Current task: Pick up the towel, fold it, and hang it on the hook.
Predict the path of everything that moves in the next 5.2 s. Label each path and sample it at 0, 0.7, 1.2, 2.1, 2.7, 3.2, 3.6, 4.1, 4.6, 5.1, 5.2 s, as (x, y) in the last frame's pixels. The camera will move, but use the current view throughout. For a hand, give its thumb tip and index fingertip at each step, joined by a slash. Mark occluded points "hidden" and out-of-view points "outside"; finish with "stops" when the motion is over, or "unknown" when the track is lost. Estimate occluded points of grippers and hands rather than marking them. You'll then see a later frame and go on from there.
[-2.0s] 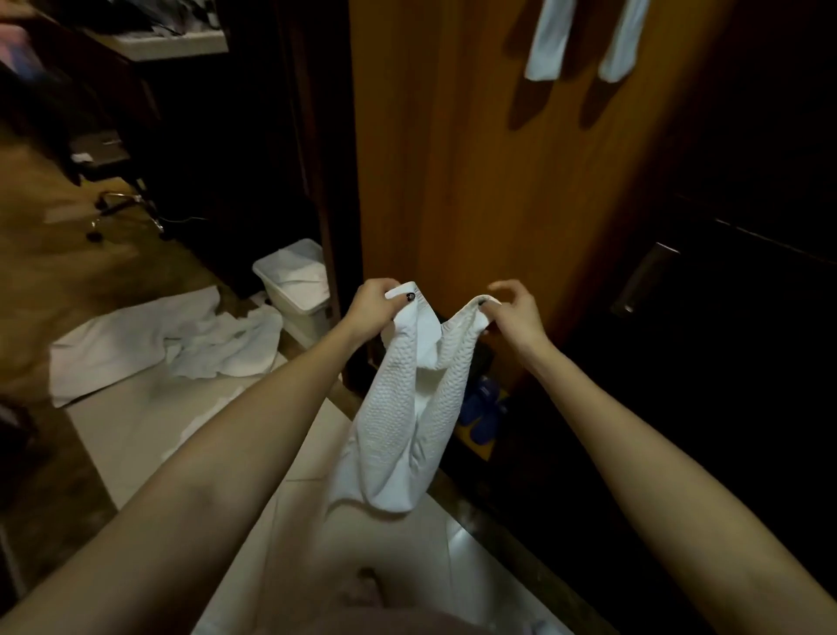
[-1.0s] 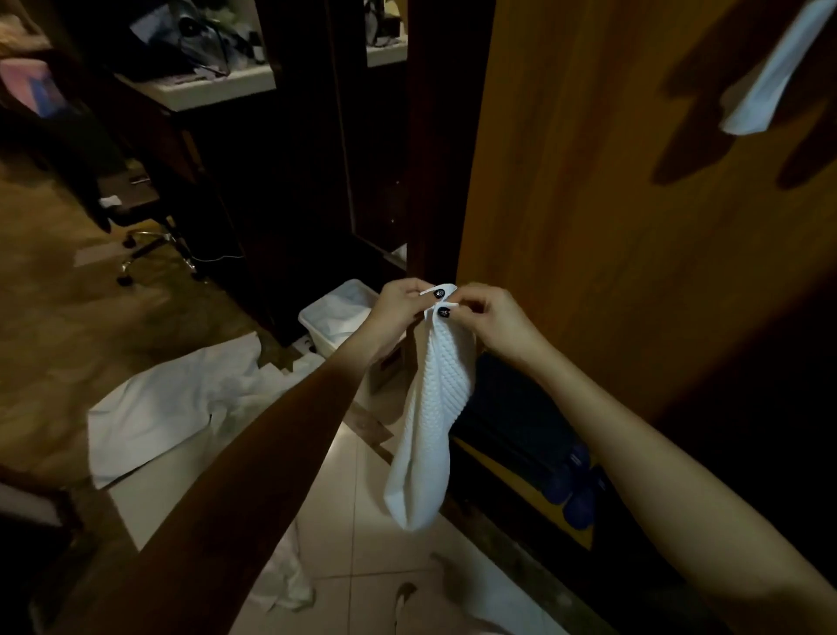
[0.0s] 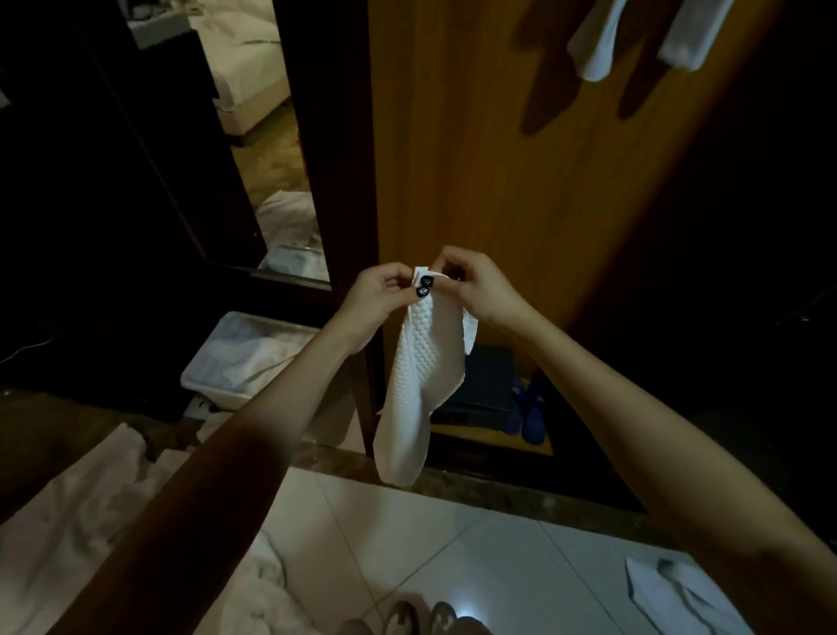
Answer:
white textured towel with embossed logo: (421, 377) (456, 336) (468, 321) (555, 293) (540, 352) (530, 347) (533, 323) (535, 330) (561, 321) (649, 284) (658, 270)
left hand: (423, 293)/(426, 286) (446, 214)/(446, 213) (407, 178)/(408, 176) (513, 154)/(520, 140) (511, 189)/(507, 185) (555, 189)/(555, 182) (570, 154)/(579, 145) (571, 156)/(586, 131) (569, 103)/(577, 85) (683, 131)/(737, 71) (701, 90)/(747, 39)
right hand: (426, 278)/(431, 285) (528, 329)/(554, 341) (543, 277)/(568, 284) (718, 183)/(732, 206) (676, 223)/(676, 208) (600, 253)/(593, 223) (588, 169)/(590, 163) (602, 156)/(613, 167) (662, 135)/(682, 149) outside outside

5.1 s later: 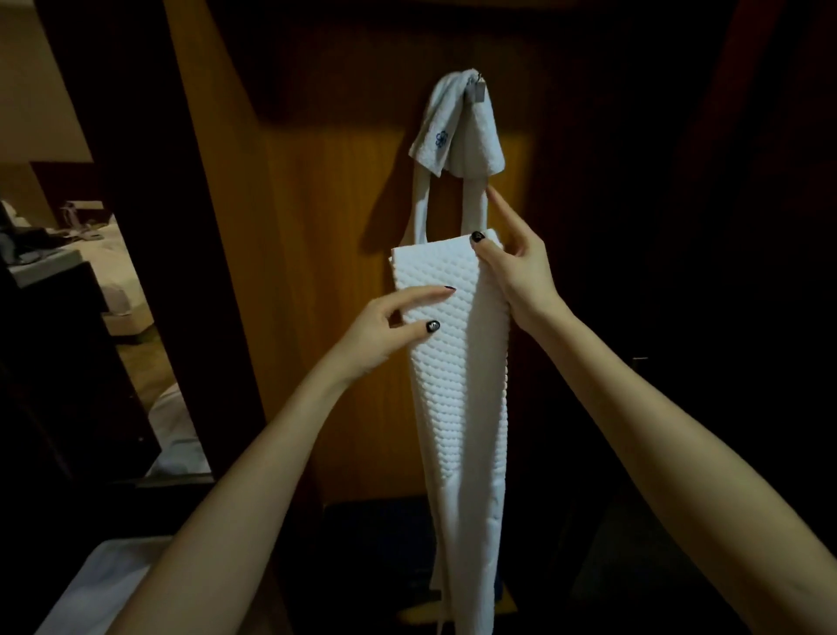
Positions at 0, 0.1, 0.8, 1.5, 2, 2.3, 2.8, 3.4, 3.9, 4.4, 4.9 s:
white textured towel with embossed logo: (460, 426) (462, 413) (425, 404) (447, 422) (446, 428) (446, 427) (485, 408) (493, 417) (482, 399) (477, 394) (473, 417)
left hand: (440, 320)/(452, 287) (440, 297)/(446, 273) (392, 252)/(384, 258) (422, 328)/(415, 335) (441, 332)/(444, 278) (437, 290)/(436, 265) (434, 363)/(439, 353) (465, 353)/(463, 370) (453, 337)/(454, 326) (452, 369)/(438, 372) (465, 347)/(460, 274)
right hand: (470, 238)/(485, 187) (481, 219)/(511, 171) (456, 292)/(449, 260) (480, 297)/(475, 268) (490, 279)/(494, 247) (474, 330)/(491, 279) (518, 283)/(515, 258) (531, 273)/(527, 246) (535, 260)/(537, 234) (513, 260)/(511, 235) (498, 267)/(510, 223)

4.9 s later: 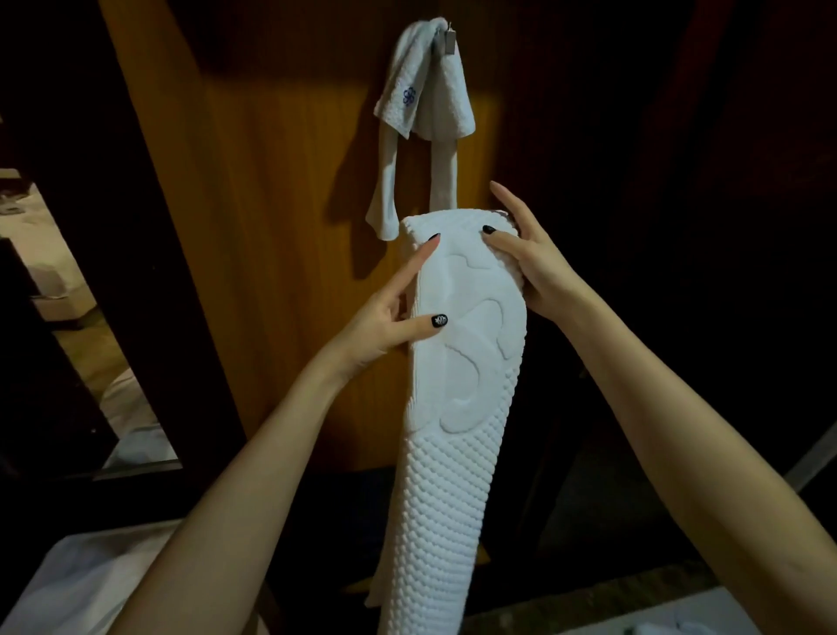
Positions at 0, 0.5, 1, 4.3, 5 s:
white textured towel with embossed logo: (455, 386) (415, 394) (412, 381) (387, 102) (397, 109)
left hand: (445, 317)/(439, 240) (432, 297)/(428, 247) (404, 329)/(384, 265) (356, 94)/(365, 98) (403, 187)/(379, 143)
right hand: (475, 233)/(487, 187) (481, 251)/(491, 217) (492, 230)/(494, 185) (460, 93)/(454, 99) (459, 191)/(482, 159)

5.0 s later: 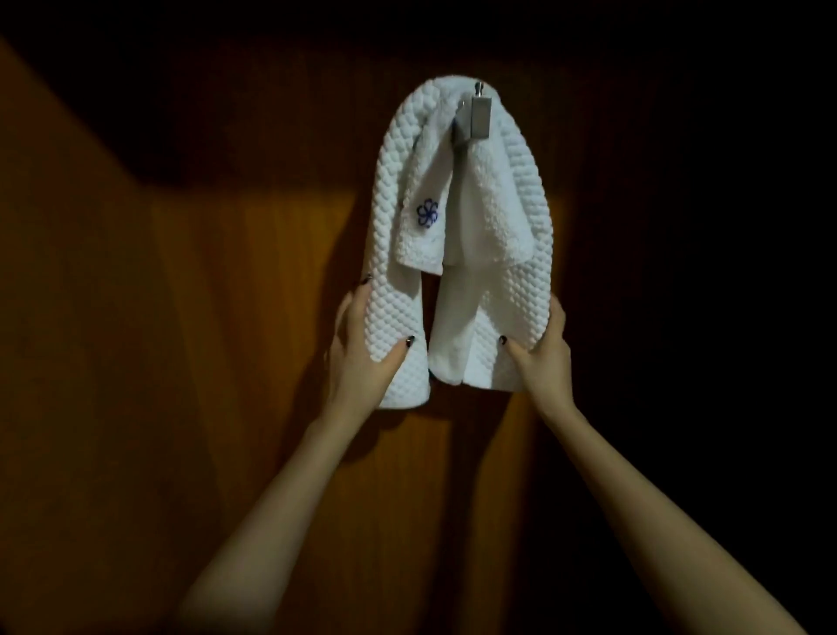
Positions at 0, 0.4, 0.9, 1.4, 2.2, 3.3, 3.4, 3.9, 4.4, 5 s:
white textured towel with embossed logo: (399, 229) (392, 228) (405, 231) (485, 287) stops
left hand: (410, 340)/(370, 278) (361, 351)/(370, 327) (396, 369)/(408, 323) outside/(507, 577) outside outside outside outside outside unknown
right hand: (505, 335)/(542, 289) (521, 360)/(510, 328) (510, 375)/(509, 326) outside unknown

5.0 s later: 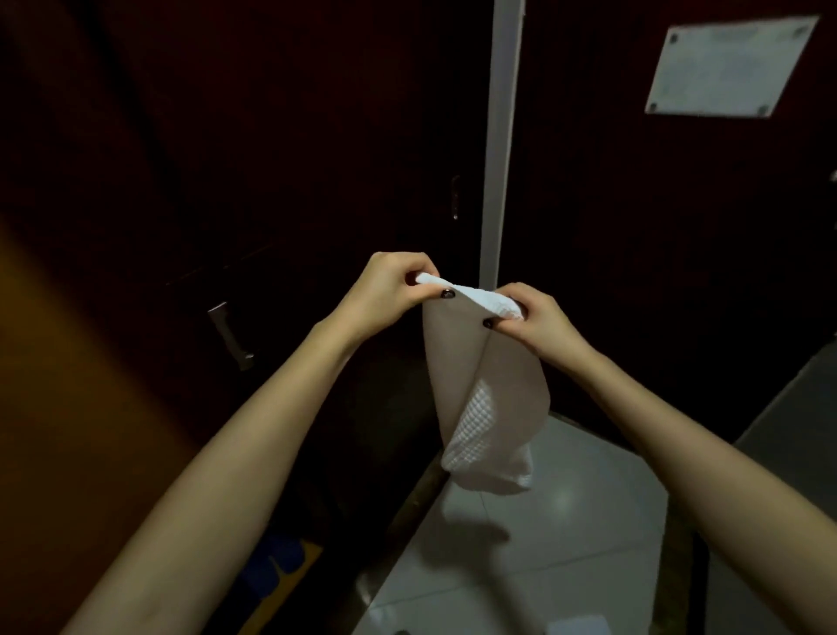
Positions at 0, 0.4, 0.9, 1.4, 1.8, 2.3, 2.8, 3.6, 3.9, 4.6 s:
white textured towel with embossed logo: (484, 390) (358, 478) outside outside outside outside outside outside outside outside
left hand: (445, 288)/(439, 289) (290, 264)/(285, 278) outside outside outside outside outside outside outside outside
right hand: (489, 321)/(486, 304) (408, 423)/(412, 420) (227, 477)/(241, 491) outside outside outside outside outside outside outside

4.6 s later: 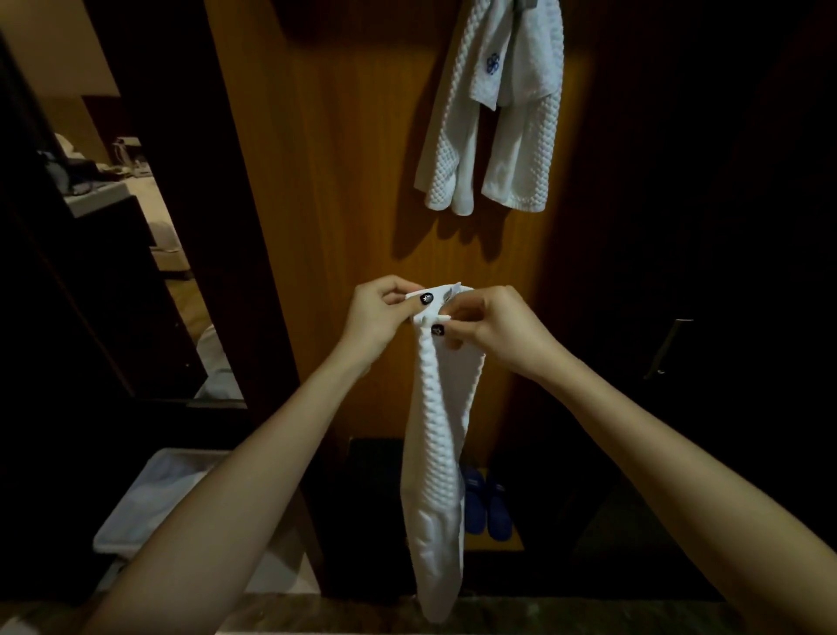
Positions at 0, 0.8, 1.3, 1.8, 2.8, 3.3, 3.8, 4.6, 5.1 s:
white textured towel with embossed logo: (438, 445) (418, 440) (441, 382) (471, 370) (474, 368) (472, 340) (517, 348) (518, 341) (534, 326)
left hand: (425, 299)/(425, 295) (423, 289)/(432, 268) (389, 248)/(399, 232) (435, 239)/(445, 228) (470, 221)/(474, 209) (460, 192)/(446, 177) (466, 327)/(479, 334) (461, 339)/(473, 338) (499, 378)/(485, 380)
right hand: (435, 324)/(440, 333) (460, 293)/(466, 292) (472, 260)/(478, 262) (511, 246)/(527, 247) (529, 188)/(553, 153) (507, 250)/(505, 231) (557, 219)/(548, 210) (575, 199)/(573, 184) (587, 192)/(594, 177)

